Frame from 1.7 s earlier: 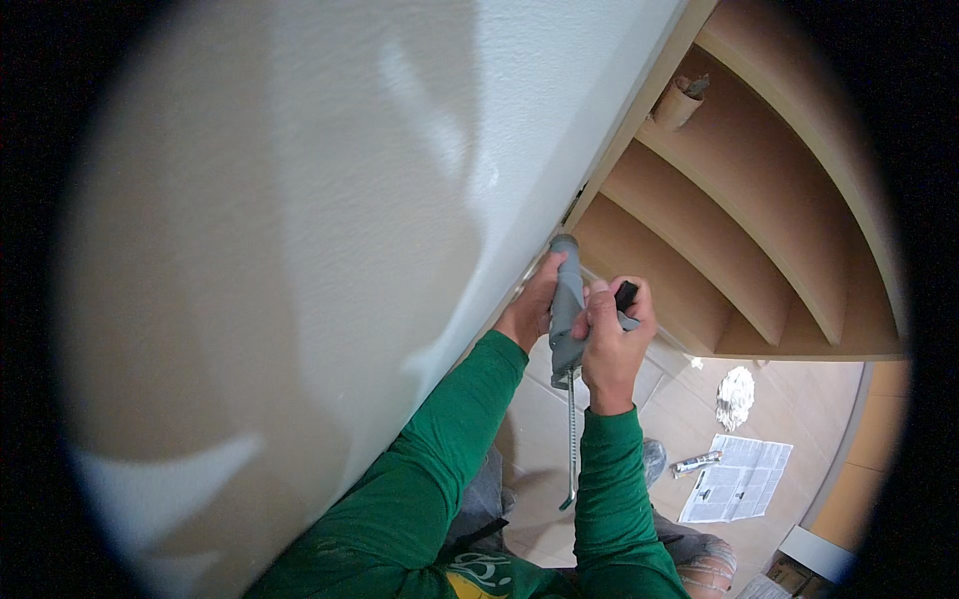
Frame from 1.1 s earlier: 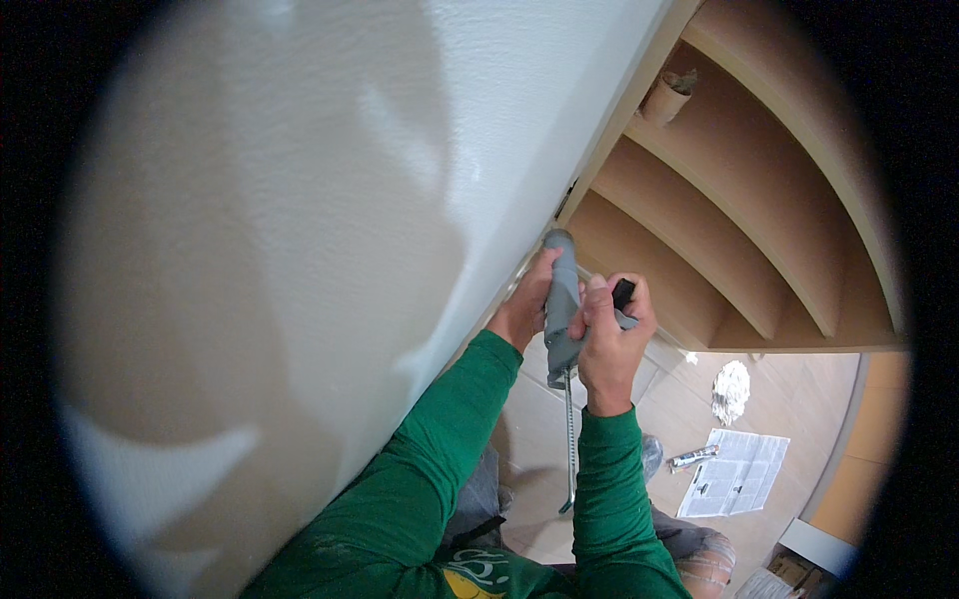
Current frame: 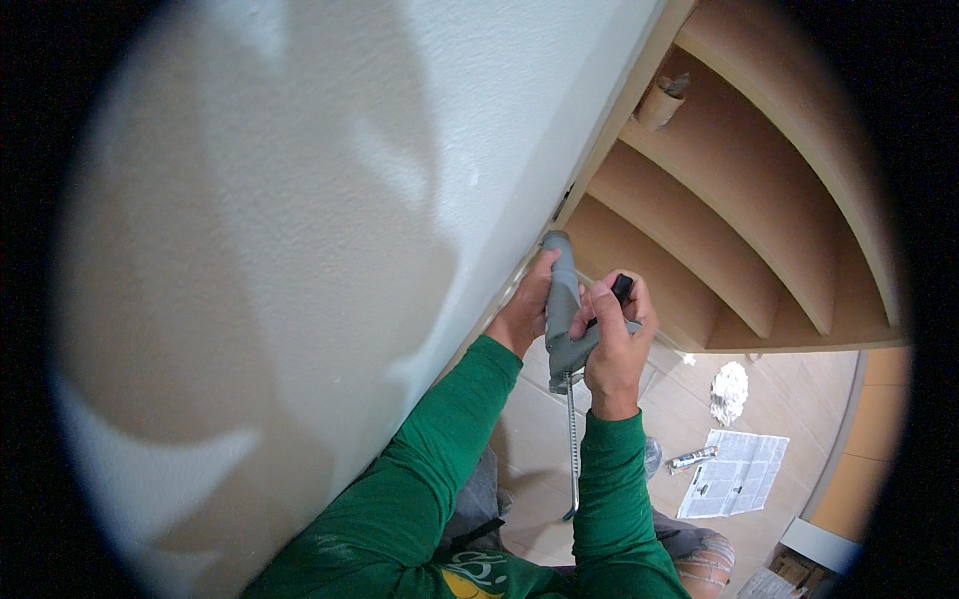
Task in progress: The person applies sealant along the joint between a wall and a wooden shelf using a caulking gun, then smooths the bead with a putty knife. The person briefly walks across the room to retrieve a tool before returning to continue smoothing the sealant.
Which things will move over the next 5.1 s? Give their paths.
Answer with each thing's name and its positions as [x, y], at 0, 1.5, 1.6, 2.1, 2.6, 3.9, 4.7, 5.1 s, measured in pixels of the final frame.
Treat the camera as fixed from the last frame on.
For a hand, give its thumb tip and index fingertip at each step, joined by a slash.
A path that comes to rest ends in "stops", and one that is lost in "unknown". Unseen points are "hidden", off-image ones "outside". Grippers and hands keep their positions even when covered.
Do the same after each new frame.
gray caulking gun with sealant cartridge: [563, 322] [566, 321] [567, 320] [566, 318] [569, 316] [578, 316] [582, 311] [584, 311]
left hand: [553, 251]/[584, 278] [555, 242]/[579, 273] [556, 241]/[579, 273] [557, 238]/[578, 264] [559, 238]/[581, 266] [567, 228]/[591, 260] [569, 223]/[595, 255] [574, 222]/[596, 250]
right hand: [597, 288]/[601, 292] [610, 278]/[612, 294] [611, 278]/[613, 294] [614, 277]/[615, 295] [618, 275]/[618, 293] [639, 276]/[636, 294] [650, 270]/[642, 294] [658, 275]/[650, 298]

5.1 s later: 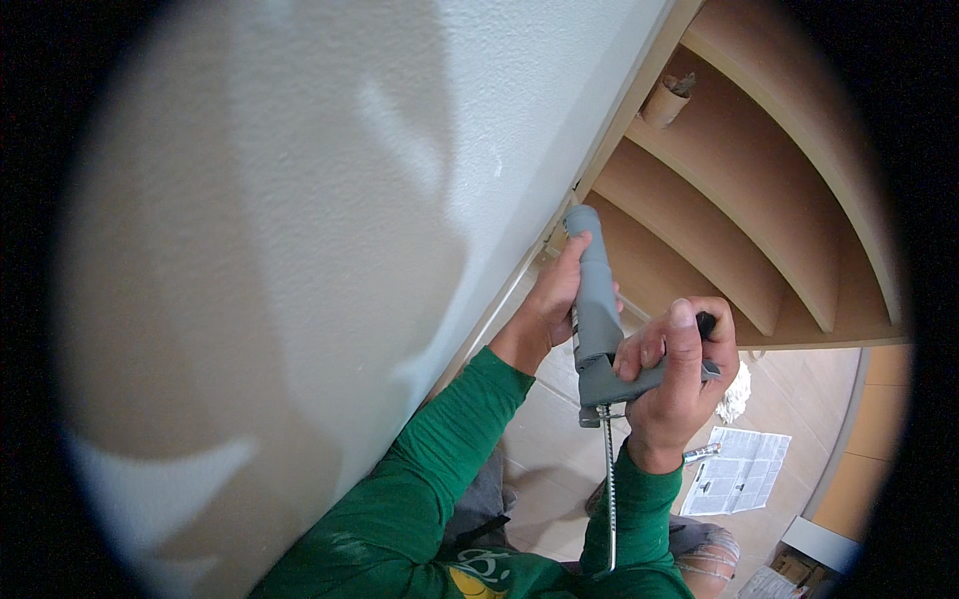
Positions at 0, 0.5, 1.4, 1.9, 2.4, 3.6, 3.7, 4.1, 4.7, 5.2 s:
gray caulking gun with sealant cartridge: [598, 331] [602, 329] [614, 329] [618, 332] [617, 358] [571, 317] [565, 313] [569, 307] [564, 302] [561, 301]
left hand: [583, 231]/[605, 260] [587, 227]/[608, 260] [594, 219]/[616, 252] [595, 227]/[620, 257] [585, 282]/[615, 303] [563, 261]/[574, 276] [558, 254]/[571, 271] [562, 247]/[582, 272] [559, 242]/[575, 266] [562, 244]/[576, 260]
right hand: [686, 305]/[673, 326] [696, 305]/[684, 328] [723, 300]/[709, 323] [700, 300]/[694, 299] [678, 372]/[672, 296] [584, 296]/[591, 273] [579, 292]/[587, 268] [584, 276]/[589, 268] [584, 268]/[587, 267] [583, 263]/[586, 267]

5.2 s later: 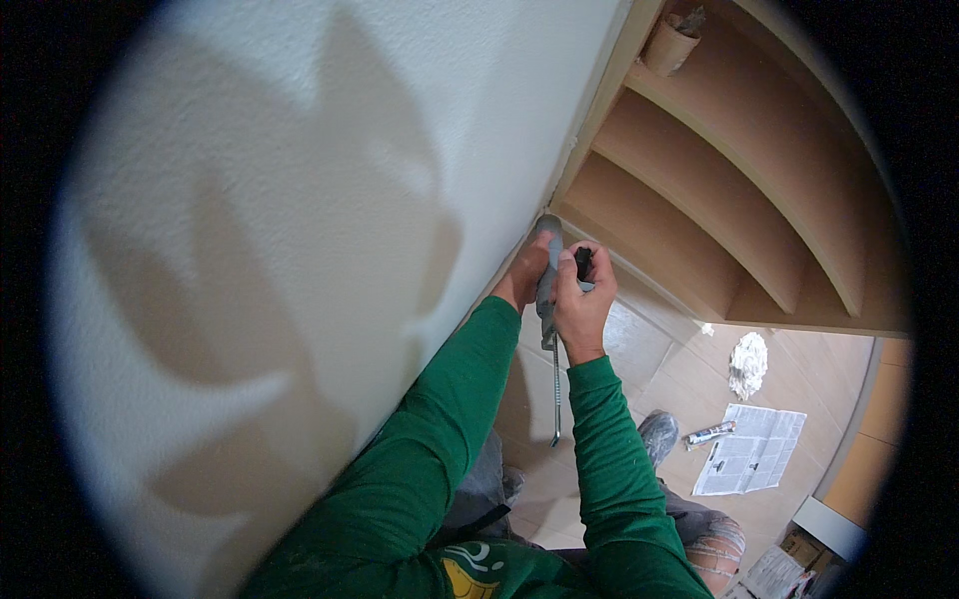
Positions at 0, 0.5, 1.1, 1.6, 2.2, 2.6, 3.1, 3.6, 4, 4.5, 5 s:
right hand: [566, 253]/[570, 257] [565, 252]/[569, 256] [556, 252]/[563, 253] [560, 252]/[566, 253] [561, 255]/[564, 257] [556, 258]/[558, 261] [555, 261]/[560, 264] [551, 259]/[556, 265] [549, 261]/[555, 258] [546, 272]/[550, 268] [550, 270]/[551, 275]

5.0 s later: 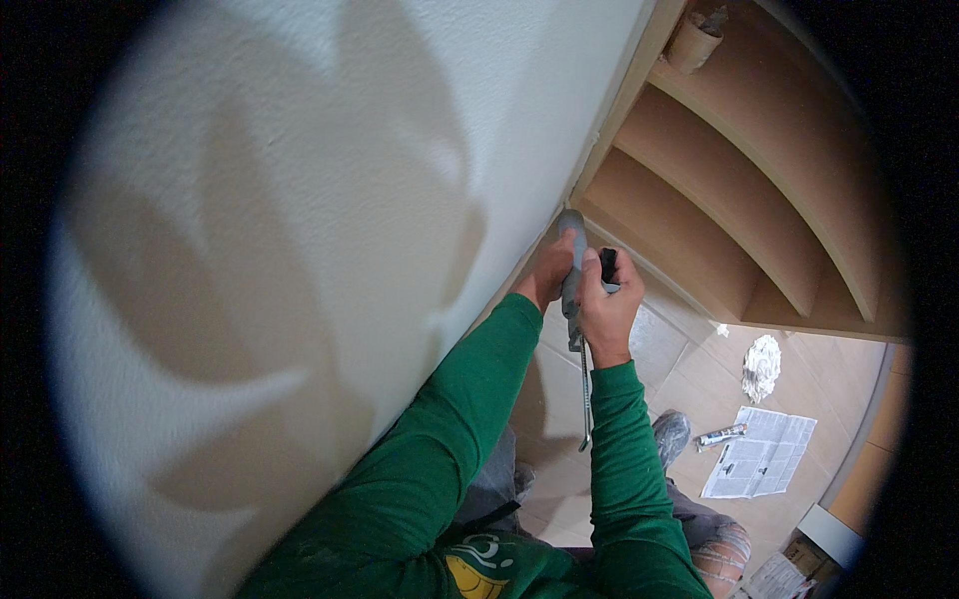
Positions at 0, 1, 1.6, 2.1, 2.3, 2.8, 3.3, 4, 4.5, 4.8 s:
gray caulking gun with sealant cartridge: [572, 291] [575, 292] [578, 292] [580, 297] [583, 297] [584, 298] [583, 298] [587, 299] [606, 321] [617, 346]
left hand: [572, 227]/[585, 244] [580, 225]/[585, 244] [585, 223]/[589, 243] [588, 247]/[586, 238] [590, 240]/[589, 241] [592, 237]/[590, 246] [585, 221]/[591, 250] [580, 221]/[593, 251] [594, 245]/[605, 276] [605, 282]/[611, 308]
right hand: [588, 256]/[588, 262] [593, 257]/[594, 267] [596, 258]/[598, 267] [605, 253]/[604, 272] [605, 262]/[605, 274] [614, 258]/[611, 273] [614, 257]/[611, 275] [618, 261]/[615, 277] [633, 323]/[645, 278] [704, 327]/[670, 296]

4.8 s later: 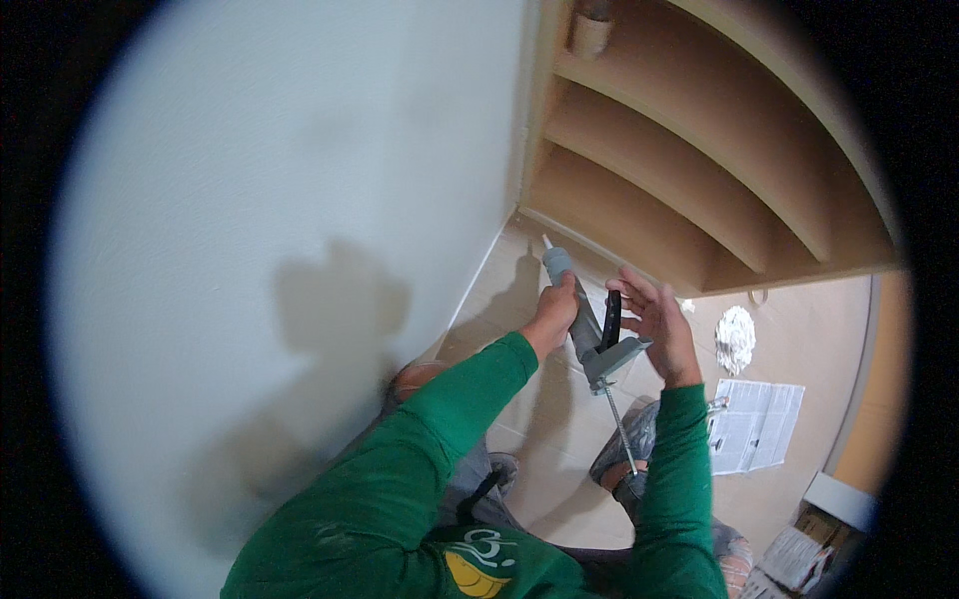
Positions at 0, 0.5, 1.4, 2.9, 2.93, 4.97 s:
gray caulking gun with sealant cartridge: [586, 329] [654, 365] [659, 460] [685, 446] [685, 446] hidden
left hand: [568, 271]/[578, 296] [653, 349]/[628, 346] [569, 340]/[558, 327] [771, 293]/[793, 247] [835, 284]/[856, 228] unknown
right hand: [655, 292]/[624, 272] [651, 390]/[661, 348] [646, 468]/[663, 457] [714, 384]/[723, 373] [728, 374]/[737, 362] [911, 367]/[908, 369]

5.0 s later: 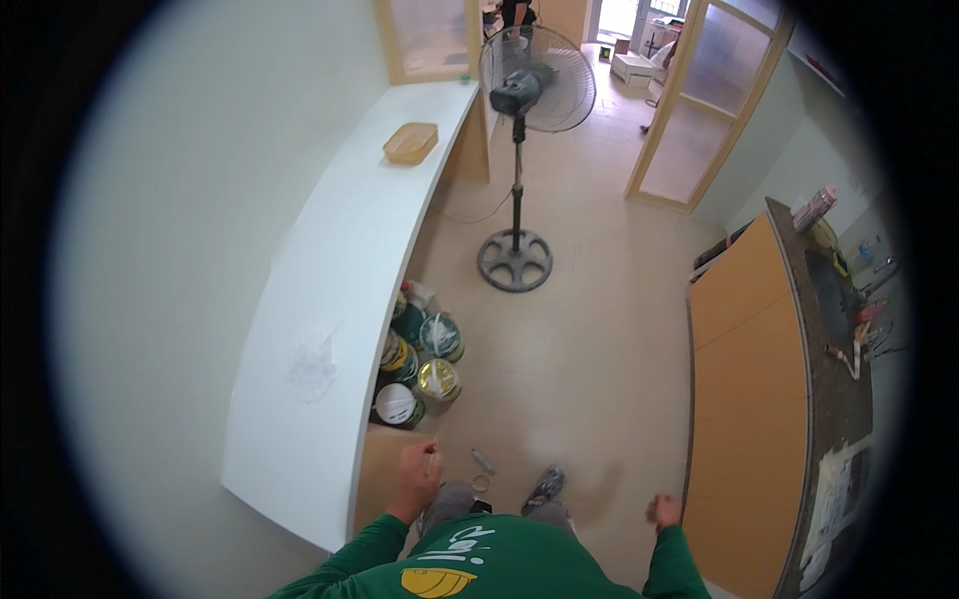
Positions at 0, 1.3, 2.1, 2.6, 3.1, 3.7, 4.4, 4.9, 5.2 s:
left hand: [432, 461]/[426, 449] [605, 133]/[604, 129] [562, 173]/[560, 178] [530, 129]/[530, 134] [518, 77]/[516, 81] [549, 64]/[549, 64] [630, 66]/[628, 68] [611, 51]/[608, 54] [594, 46]/[592, 48]
right hand: [648, 503]/[648, 503] [656, 193]/[657, 196] [614, 143]/[615, 149] [604, 133]/[607, 139] [558, 86]/[559, 92] [630, 103]/[632, 106] [665, 140]/[666, 143] [661, 100]/[662, 103] [645, 89]/[646, 92]

